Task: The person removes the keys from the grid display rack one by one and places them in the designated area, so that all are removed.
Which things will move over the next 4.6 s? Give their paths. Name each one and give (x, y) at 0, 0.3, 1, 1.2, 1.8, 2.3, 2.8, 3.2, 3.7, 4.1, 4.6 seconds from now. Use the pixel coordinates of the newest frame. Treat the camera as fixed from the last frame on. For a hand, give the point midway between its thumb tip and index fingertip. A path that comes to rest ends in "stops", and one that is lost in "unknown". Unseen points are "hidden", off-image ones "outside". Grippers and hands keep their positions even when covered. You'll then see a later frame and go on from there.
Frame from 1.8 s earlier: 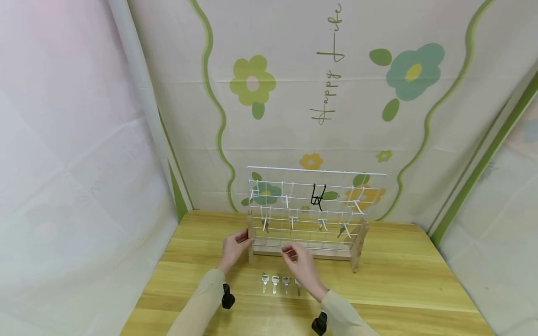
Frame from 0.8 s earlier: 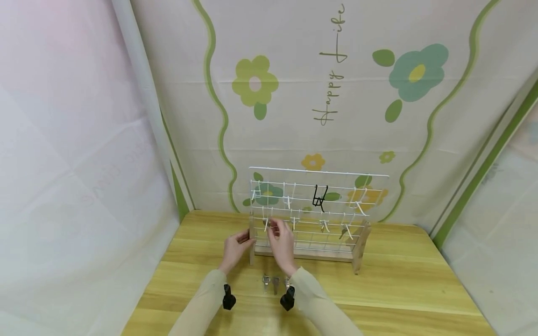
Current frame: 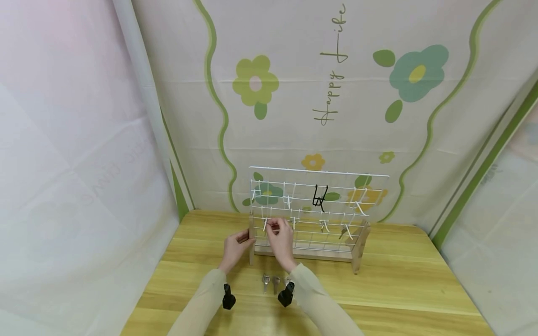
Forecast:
silver key: (267, 231) (263, 232) (263, 240) (265, 244) (291, 262) (307, 275) (310, 284) stops
right hand: (266, 226) (266, 230) (267, 237) (269, 241) (294, 259) (312, 272) (314, 280) (314, 282) (312, 282) (308, 263) (299, 232)

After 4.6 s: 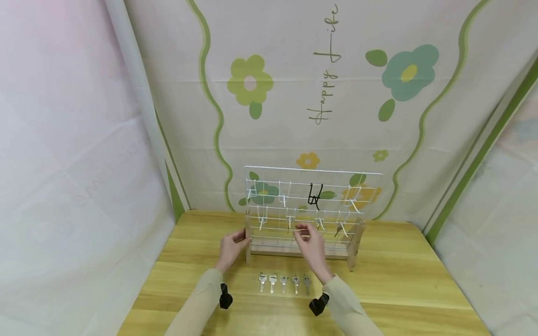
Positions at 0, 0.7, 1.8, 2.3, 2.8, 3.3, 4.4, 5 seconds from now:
silver key: (289, 226) (290, 227) (289, 239) (300, 252) (317, 268) (320, 280) (318, 284) (319, 284)
right hand: (294, 231) (290, 224) (291, 235) (304, 250) (319, 264) (322, 275) (317, 279) (318, 261)

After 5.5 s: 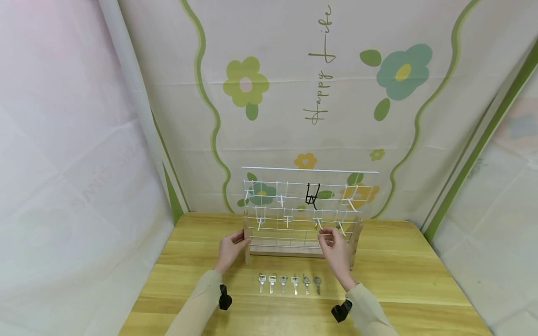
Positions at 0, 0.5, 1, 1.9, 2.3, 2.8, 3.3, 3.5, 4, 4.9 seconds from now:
silver key: (315, 226) (315, 226) (317, 228) (318, 240) (322, 252) (329, 271) (329, 281) stops
right hand: (320, 235) (320, 226) (319, 228) (323, 239) (326, 251) (336, 269) (336, 278) (335, 280) (334, 280) (336, 267)

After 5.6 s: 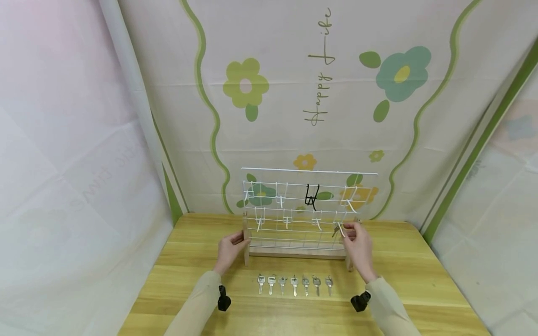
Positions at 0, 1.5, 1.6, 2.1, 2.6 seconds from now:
silver key: (335, 231) (344, 248) (345, 253) (344, 270) (342, 283)
right hand: (345, 231) (349, 250) (349, 252) (349, 268) (344, 279)

